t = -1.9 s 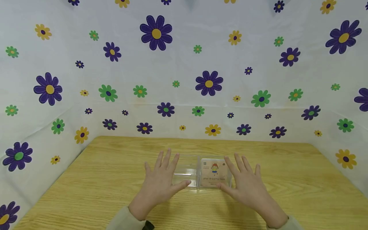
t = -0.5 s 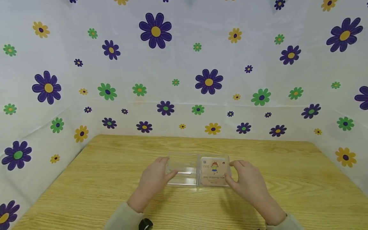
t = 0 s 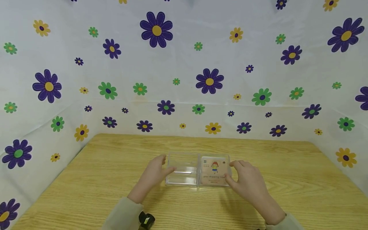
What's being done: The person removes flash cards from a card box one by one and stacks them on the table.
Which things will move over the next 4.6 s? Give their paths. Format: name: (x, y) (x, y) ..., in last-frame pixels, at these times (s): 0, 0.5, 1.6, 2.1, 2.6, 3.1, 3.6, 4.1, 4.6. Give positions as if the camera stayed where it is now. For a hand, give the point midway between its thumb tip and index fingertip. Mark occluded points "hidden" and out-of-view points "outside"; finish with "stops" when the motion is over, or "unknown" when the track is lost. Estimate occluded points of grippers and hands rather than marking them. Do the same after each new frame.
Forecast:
right hand: (220, 167) (219, 167) (219, 166) (218, 163) (216, 161) (214, 160) (212, 157) stops

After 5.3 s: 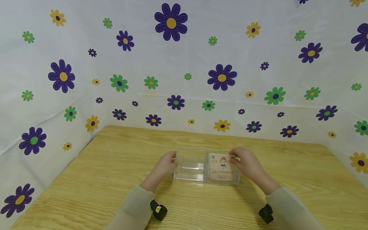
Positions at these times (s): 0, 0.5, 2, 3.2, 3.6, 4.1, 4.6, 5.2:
peach 'play skipping rope' flash card: (223, 166) (223, 165) (224, 165) (228, 158) (234, 158) (245, 160) (258, 162) (268, 169)
right hand: (221, 155) (221, 153) (222, 151) (228, 146) (233, 147) (244, 149) (257, 151) (265, 157)

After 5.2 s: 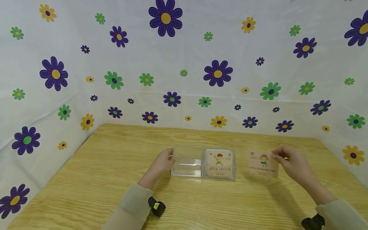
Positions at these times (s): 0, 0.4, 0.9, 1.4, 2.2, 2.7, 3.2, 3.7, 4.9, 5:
peach 'play skipping rope' flash card: (263, 164) (262, 168) (261, 172) (261, 175) (260, 180) (260, 184) (259, 185) stops
right hand: (261, 152) (259, 155) (258, 160) (258, 162) (259, 170) (258, 173) stops

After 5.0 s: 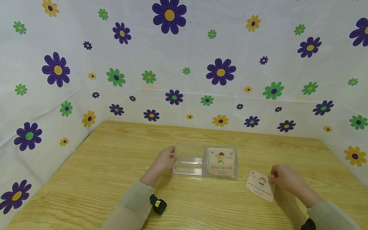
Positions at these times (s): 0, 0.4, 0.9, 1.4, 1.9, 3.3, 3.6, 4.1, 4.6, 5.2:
right hand: (259, 174) (260, 171) (254, 166) (242, 163) (232, 158) (219, 153) (219, 152) (219, 152) (220, 150) (222, 147)

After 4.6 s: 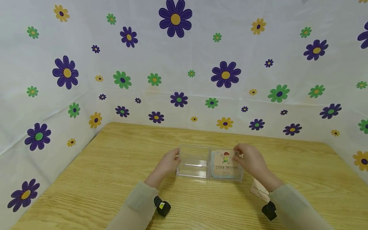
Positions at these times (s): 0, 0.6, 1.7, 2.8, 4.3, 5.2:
peach 'play tennis' flash card: (227, 162) (228, 161) (228, 159) (245, 158) (265, 177) (266, 183)
right hand: (224, 152) (226, 150) (228, 148) (246, 148) (265, 164) (266, 172)

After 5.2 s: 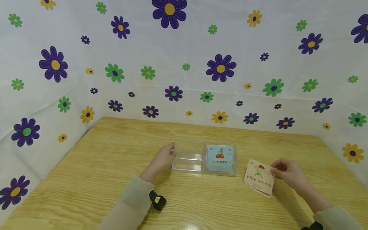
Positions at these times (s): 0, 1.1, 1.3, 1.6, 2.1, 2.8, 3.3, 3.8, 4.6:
right hand: (259, 165) (260, 171) (260, 172) (259, 172) (260, 172) (259, 172) (260, 166) (253, 161) (234, 154)

